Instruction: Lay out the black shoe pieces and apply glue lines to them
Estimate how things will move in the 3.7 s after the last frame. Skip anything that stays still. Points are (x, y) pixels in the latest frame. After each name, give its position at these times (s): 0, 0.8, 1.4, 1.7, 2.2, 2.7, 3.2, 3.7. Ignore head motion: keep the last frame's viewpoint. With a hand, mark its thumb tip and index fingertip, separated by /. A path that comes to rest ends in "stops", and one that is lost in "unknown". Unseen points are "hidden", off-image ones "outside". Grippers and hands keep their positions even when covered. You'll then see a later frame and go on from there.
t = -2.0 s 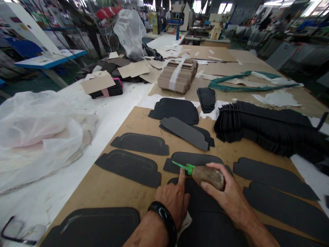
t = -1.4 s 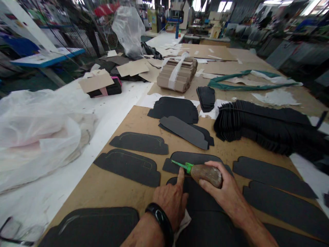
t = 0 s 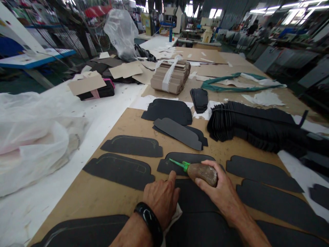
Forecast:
glue bottle with green nozzle: (201, 173) (203, 167) (221, 170) (231, 172) (242, 176) (249, 181) (254, 189) (253, 186)
left hand: (176, 188)/(174, 175) (177, 187)/(175, 169) (176, 184)/(175, 167) (176, 184)/(175, 168) (176, 183)/(175, 167) (178, 182)/(174, 167) stops
right hand: (200, 177)/(202, 164) (202, 172)/(205, 160) (218, 174)/(222, 163) (228, 175)/(232, 165) (237, 178)/(242, 169) (245, 183)/(251, 173) (249, 191)/(255, 180) (248, 186)/(254, 178)

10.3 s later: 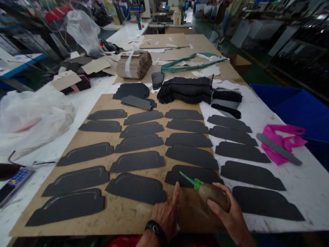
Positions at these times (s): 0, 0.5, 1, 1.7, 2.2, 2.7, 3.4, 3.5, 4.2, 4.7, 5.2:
glue bottle with green nozzle: (212, 195) (201, 193) (199, 190) (201, 190) (201, 185) (207, 187) (225, 193) (227, 194) (242, 202) (248, 209) (248, 209)
small white rag: (177, 228) (176, 227) (176, 226) (176, 226) (176, 226) (177, 225) (176, 226) (176, 225) (177, 225) (177, 225) (184, 210)
left hand: (173, 212)/(175, 183) (173, 212)/(175, 183) (172, 210)/(176, 182) (174, 207)/(176, 183) (175, 204)/(176, 183) (175, 203)/(175, 183) (175, 201)/(175, 183) (176, 200)/(175, 183) (176, 199)/(175, 182) (176, 199)/(175, 182) (186, 190)/(182, 193)
right hand: (210, 199)/(213, 186) (200, 199)/(203, 184) (199, 195)/(201, 181) (200, 195)/(202, 181) (200, 191)/(203, 178) (205, 192)/(209, 180) (223, 197)/(228, 187) (225, 197)/(230, 188) (238, 204)/(245, 195) (244, 210)/(251, 202) (244, 211)/(251, 201)

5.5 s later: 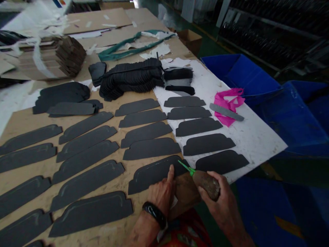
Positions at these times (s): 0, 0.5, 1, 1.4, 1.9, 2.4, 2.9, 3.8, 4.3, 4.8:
glue bottle with green nozzle: (206, 183) (207, 183) (209, 179) (196, 171) (163, 161) (157, 163) (156, 164) (155, 162) (157, 163) (156, 160)
small white rag: (174, 202) (174, 200) (175, 202) (164, 203) (141, 202) stops
left hand: (171, 183)/(172, 167) (173, 180)/(172, 166) (171, 183)/(172, 168) (159, 181)/(161, 175) (136, 181)/(137, 162) (132, 189)/(137, 166) (132, 192)/(137, 166) stops
right hand: (203, 186)/(208, 174) (205, 187)/(210, 174) (210, 179)/(210, 168) (196, 170)/(197, 160) (159, 166)/(165, 153) (153, 169)/(157, 156) (154, 170)/(157, 157) (152, 167)/(155, 154) (155, 169)/(158, 155) (154, 165)/(158, 152)

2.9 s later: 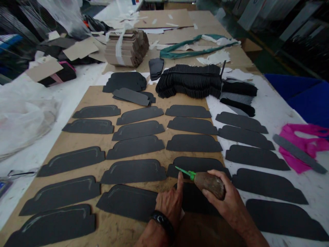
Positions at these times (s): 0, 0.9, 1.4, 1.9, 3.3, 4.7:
glue bottle with green nozzle: (208, 183) (207, 179) (209, 182) (208, 178) (247, 191) (260, 204)
left hand: (173, 199)/(179, 172) (172, 200)/(180, 173) (172, 201)/(179, 173) (172, 200)/(179, 173) (174, 190)/(178, 171) (179, 186)/(180, 172)
right hand: (206, 189)/(209, 174) (204, 184)/(207, 171) (206, 188)/(209, 173) (206, 182)/(210, 170) (243, 192)/(250, 183) (256, 205)/(263, 195)

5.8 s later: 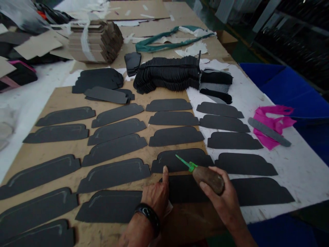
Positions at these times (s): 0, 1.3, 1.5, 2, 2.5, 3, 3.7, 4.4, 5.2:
glue bottle with green nozzle: (208, 178) (224, 180) (224, 176) (193, 146) (199, 155) (185, 142) (182, 140) (181, 138) (191, 137)
small white rag: (168, 208) (165, 198) (165, 203) (153, 182) (134, 156) (157, 178) (159, 175) stops
left hand: (163, 186)/(164, 168) (161, 178)/(164, 172) (162, 177)/(164, 176) (152, 150)/(155, 148) (125, 122)/(130, 124) (156, 159)/(157, 146) (156, 158)/(157, 145) (158, 156)/(158, 144) (155, 159)/(158, 144)
right hand: (204, 182)/(210, 169) (224, 180)/(227, 171) (224, 176)/(226, 167) (191, 149)/(194, 140) (197, 160)/(192, 145) (183, 146)/(185, 136) (180, 144)/(181, 134) (179, 142)/(182, 132) (188, 140)/(192, 132)

